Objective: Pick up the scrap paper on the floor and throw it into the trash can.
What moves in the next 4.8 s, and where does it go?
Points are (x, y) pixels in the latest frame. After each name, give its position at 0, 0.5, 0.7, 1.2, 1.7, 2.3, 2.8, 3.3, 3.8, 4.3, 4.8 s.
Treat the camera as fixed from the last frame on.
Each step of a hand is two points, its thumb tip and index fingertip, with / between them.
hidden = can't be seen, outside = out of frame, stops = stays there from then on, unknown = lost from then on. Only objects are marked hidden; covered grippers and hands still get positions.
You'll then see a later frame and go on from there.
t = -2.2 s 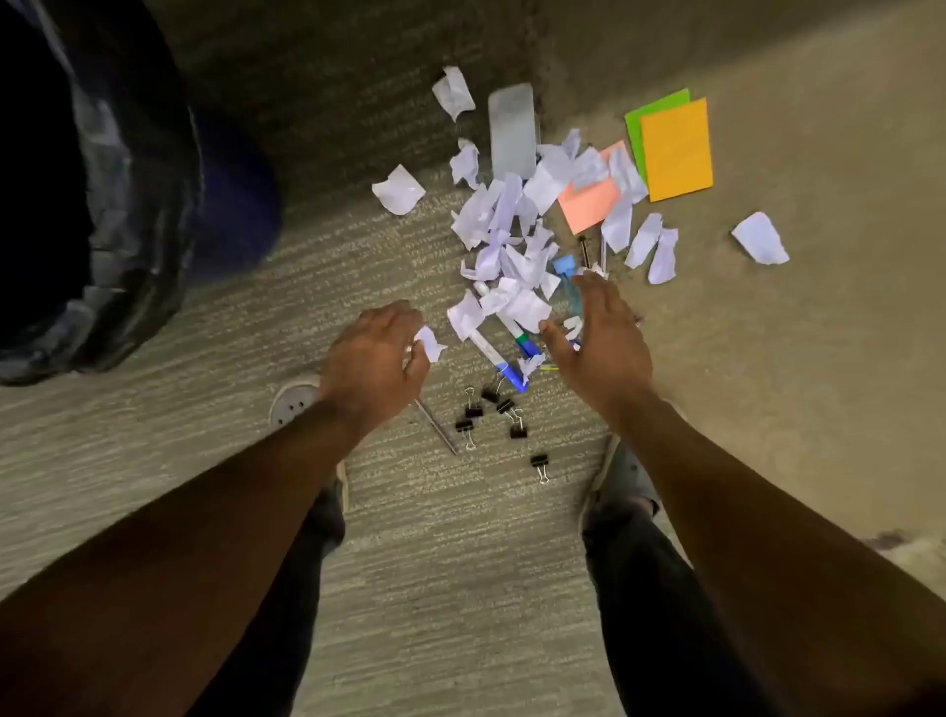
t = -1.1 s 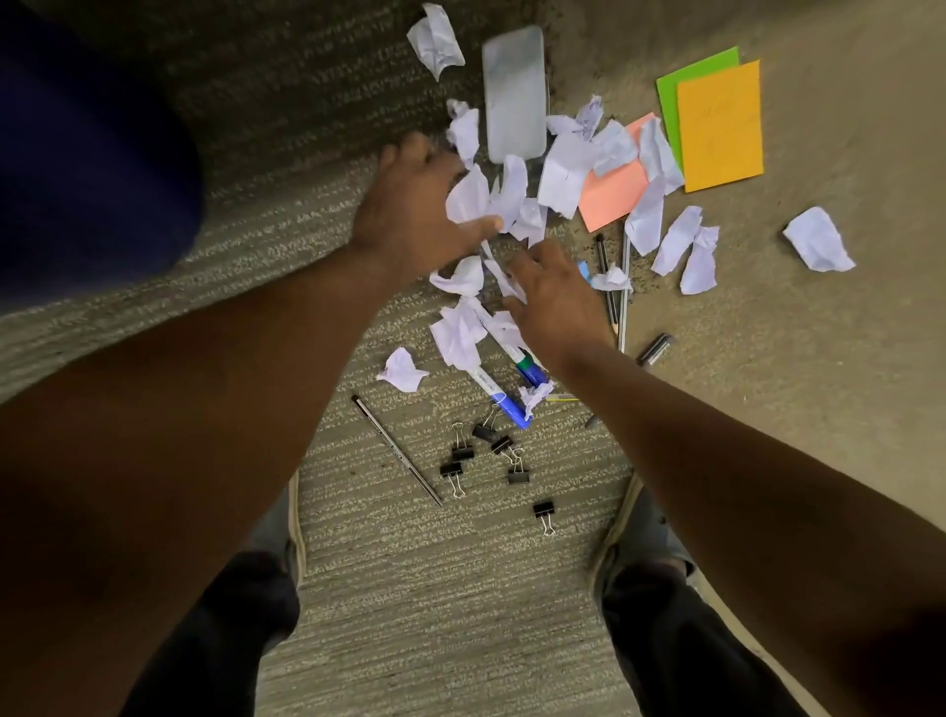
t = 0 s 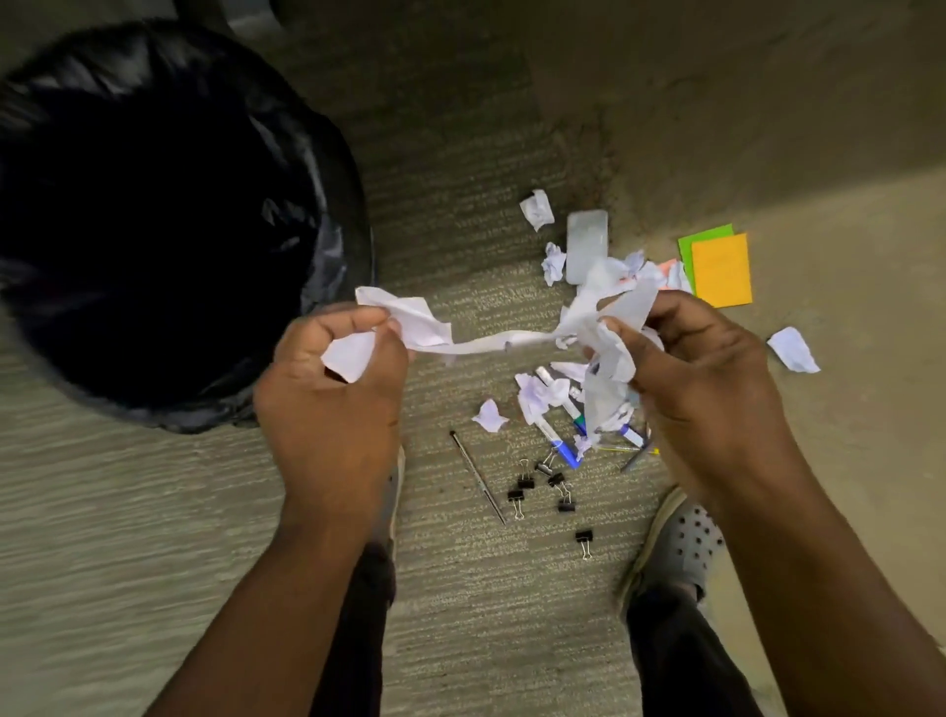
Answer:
crumpled white paper scraps: (387, 325) outside outside hidden hidden hidden hidden hidden hidden hidden hidden
bunch of torn white paper strips: (606, 337) (186, 238) (205, 286) (280, 285) (280, 285) (280, 285) (280, 285) (280, 285) hidden hidden hidden
small white paper scrap: (489, 417) (489, 417) (489, 417) (489, 417) (489, 417) (500, 425) (485, 446) (421, 383) hidden hidden hidden
crumpled white paper piece: (537, 395) (537, 395) (537, 395) (537, 395) (537, 395) (529, 386) (533, 403) (521, 353) (147, 258) (215, 307) hidden
left hand: (391, 319)/(384, 313) outside (30, 267)/(24, 242) (326, 399)/(334, 374) (498, 454)/(495, 427) (489, 429)/(496, 411) (481, 449)/(484, 443) (422, 387)/(413, 379) (73, 270)/(52, 240) (322, 361)/(344, 348) (565, 316)/(555, 280)
right hand: (603, 326)/(598, 310) (105, 188)/(108, 179) (139, 203)/(154, 175) (426, 371)/(430, 355) (572, 458)/(578, 435) (531, 416)/(522, 384) (551, 413)/(542, 401) (515, 362)/(526, 365) (143, 271)/(151, 195) (426, 352)/(419, 358) (619, 347)/(628, 323)

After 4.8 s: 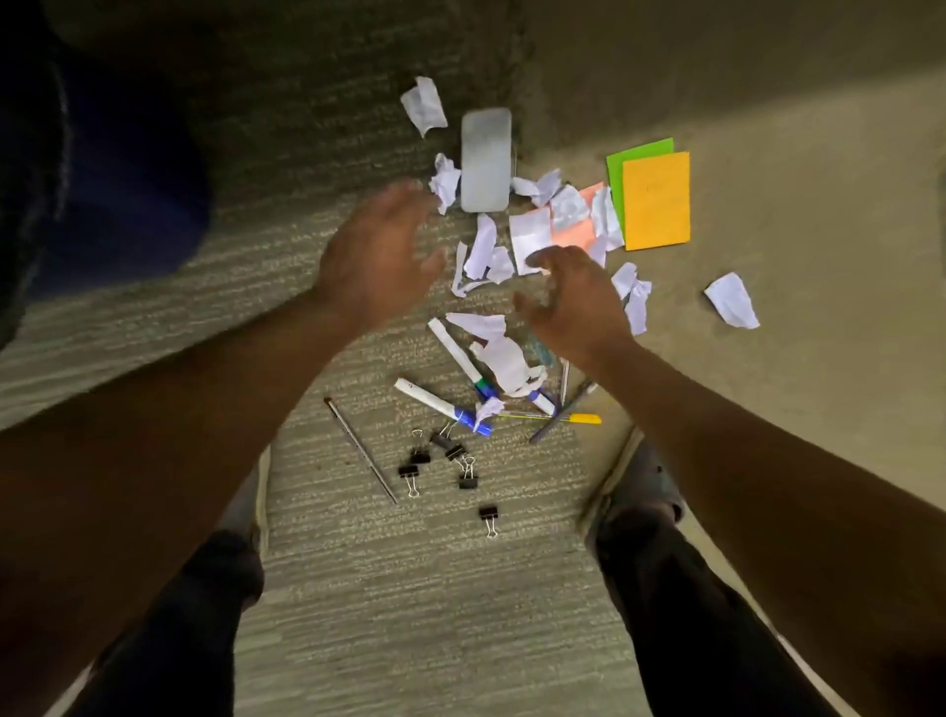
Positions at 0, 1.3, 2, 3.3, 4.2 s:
crumpled white paper scraps: (445, 182) (421, 274) hidden hidden hidden
bunch of white paper pieces: (532, 237) (570, 255) outside outside hidden
handful of white paper scraps: (506, 362) (506, 362) (506, 362) (506, 362) (482, 347)
left hand: (441, 251)/(431, 201) (413, 279)/(410, 261) unknown
right hand: (515, 294)/(531, 264) (584, 251)/(586, 255) unknown

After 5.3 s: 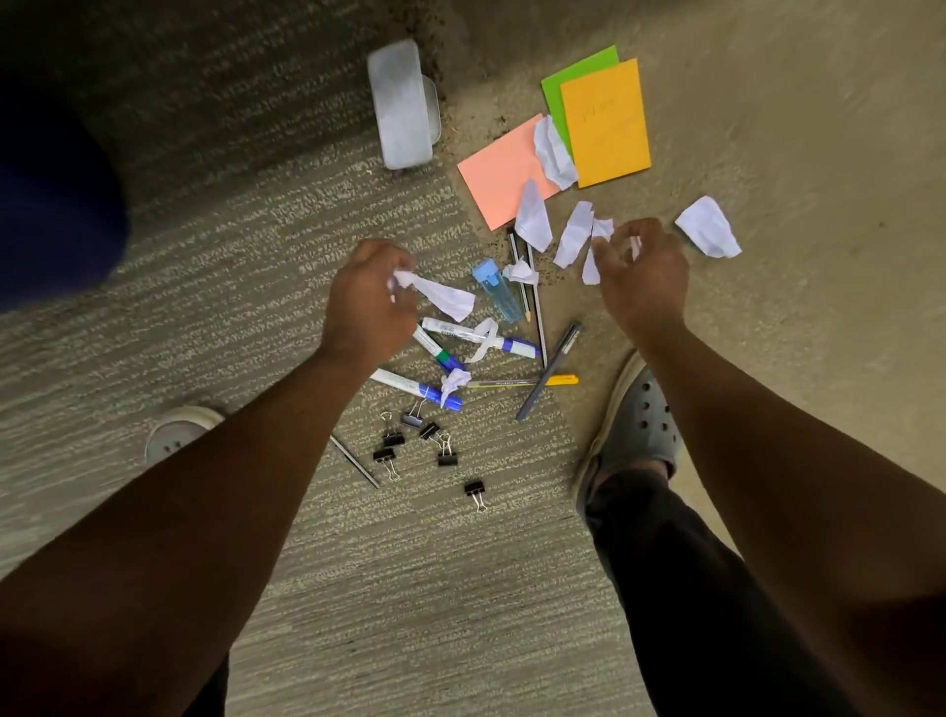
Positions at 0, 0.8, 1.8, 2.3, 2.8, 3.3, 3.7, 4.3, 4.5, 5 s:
torn white paper strips: (435, 293) (427, 268) hidden hidden hidden hidden hidden hidden hidden hidden
handful of white paper scraps: (633, 248) (579, 247) hidden hidden hidden hidden hidden hidden hidden hidden
long white paper scraps: (554, 151) (554, 151) (554, 151) (554, 151) (554, 151) (554, 151) (554, 151) (556, 160) (546, 190) (475, 229)
wide white paper scrap: (708, 228) (708, 228) (708, 228) (708, 228) (708, 228) (708, 228) (708, 228) (725, 212) (727, 208) (609, 205)
right hand: (602, 241)/(616, 241) (582, 250)/(587, 244) unknown

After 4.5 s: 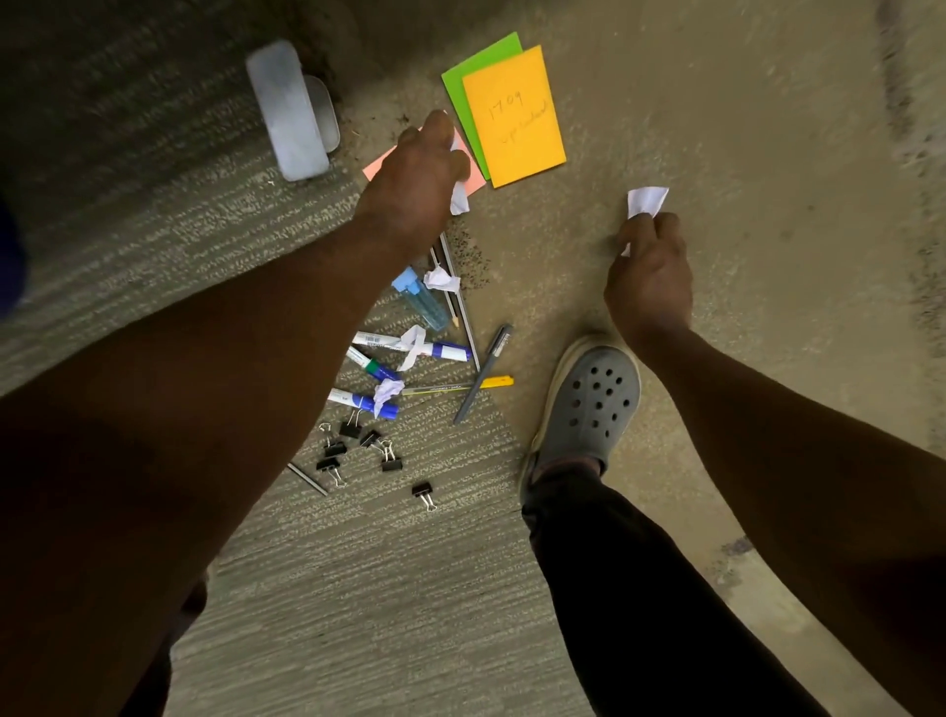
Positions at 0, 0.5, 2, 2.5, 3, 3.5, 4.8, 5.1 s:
long white paper scraps: (460, 192) (376, 245) hidden hidden hidden hidden hidden hidden
wide white paper scrap: (646, 203) (510, 214) hidden hidden hidden hidden hidden hidden
tiny crumpled paper scraps: (387, 393) (387, 393) (387, 393) (387, 393) (389, 379) (392, 363) outside hidden
tiny white paper scrap: (442, 279) (442, 279) (442, 279) (442, 279) (429, 287) (455, 309) (143, 306) hidden
left hand: (437, 181)/(447, 167) (359, 224)/(358, 220) outside (204, 405)/(215, 389) (384, 395)/(407, 335) (380, 375)/(380, 365) outside unknown
right hand: (631, 253)/(631, 231) (528, 202)/(524, 203) outside (446, 313)/(453, 305) (450, 297)/(426, 266) (478, 308)/(453, 300) (163, 284)/(75, 272) unknown

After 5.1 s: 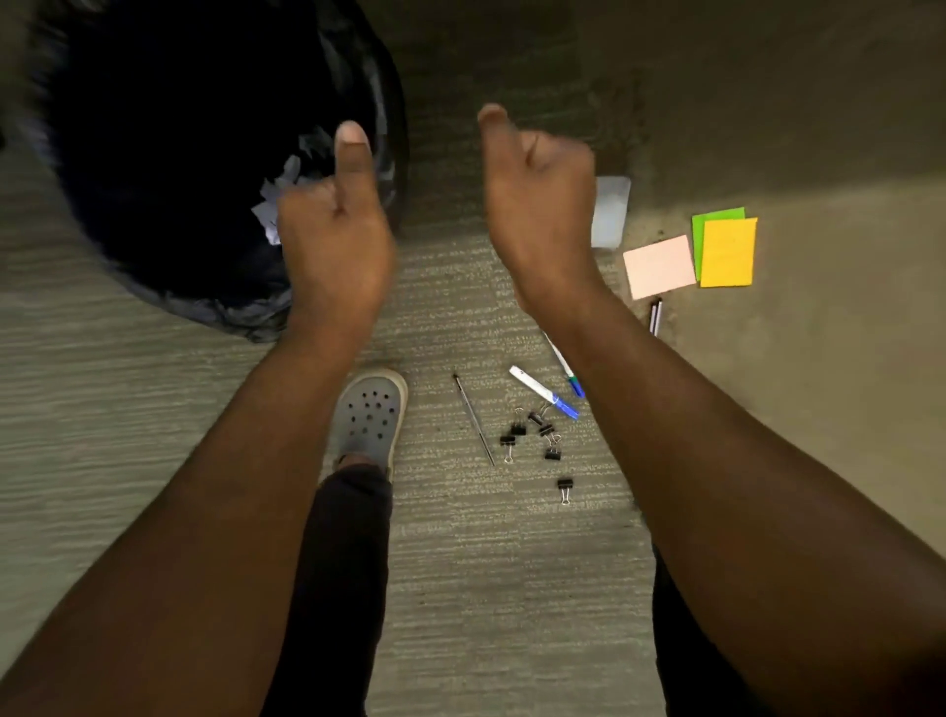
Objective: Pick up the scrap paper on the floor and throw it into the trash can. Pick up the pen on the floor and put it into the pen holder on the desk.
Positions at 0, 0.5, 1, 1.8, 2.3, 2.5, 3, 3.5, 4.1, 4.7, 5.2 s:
striped gray pencil: (473, 418) (473, 418) (473, 418) (473, 418) (483, 427) (473, 430) (507, 414) (663, 340) (667, 347) (686, 308) hidden
pair of striped pencils: (655, 336) (655, 336) (655, 336) (655, 336) (655, 336) (655, 336) (655, 336) (655, 336) (660, 356) (677, 326) (576, 224)
dark gray pen: (653, 410) (653, 410) (653, 410) (653, 410) (653, 421) (644, 413) (687, 414) (625, 434) (634, 418) (731, 444) outside
pen with yellow cap: (634, 411) (634, 411) (634, 411) (634, 411) (634, 411) (634, 411) (634, 411) (634, 411) (658, 410) (736, 403) outside
left hand: (351, 130)/(369, 234) (170, 145)/(201, 166) (371, 202)/(375, 195) (522, 376)/(523, 372) (465, 414)/(481, 395) (459, 418)/(469, 408) (461, 419)/(495, 399) (647, 332)/(643, 321) (649, 327)/(655, 324) (683, 341)/(687, 352) (587, 270)/(708, 329)
right hand: (484, 120)/(507, 197) (196, 124)/(235, 107) (471, 208)/(456, 227) (676, 393)/(667, 394) (672, 399)/(663, 389) (662, 402)/(656, 394) (688, 401)/(689, 396) (627, 421)/(625, 429) (634, 408)/(624, 412) (718, 393)/(687, 418) outside

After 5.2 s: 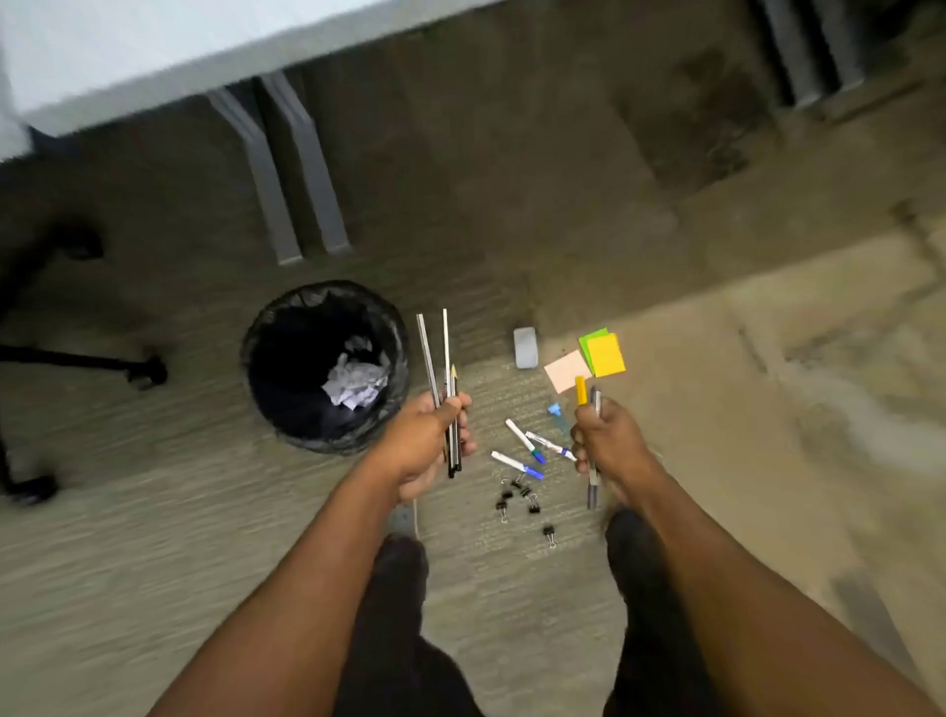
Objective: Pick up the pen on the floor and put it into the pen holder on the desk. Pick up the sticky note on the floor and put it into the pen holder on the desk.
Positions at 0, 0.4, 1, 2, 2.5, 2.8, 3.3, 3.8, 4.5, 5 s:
striped gray pencil: (432, 377) (164, 414) outside outside outside outside outside stops
pair of striped pencils: (451, 395) (242, 417) outside outside outside outside outside stops
dark gray pen: (594, 448) (411, 448) (101, 61) outside outside outside outside stops
pen with yellow cap: (582, 412) (408, 390) outside outside outside outside outside stops
left hand: (456, 400)/(471, 406) (267, 421)/(284, 389) outside outside outside outside outside outside outside (336, 232)/(293, 150)
right hand: (582, 421)/(583, 424) (410, 390)/(388, 384) outside outside outside outside outside outside (33, 127)/outside (548, 261)/(614, 189)

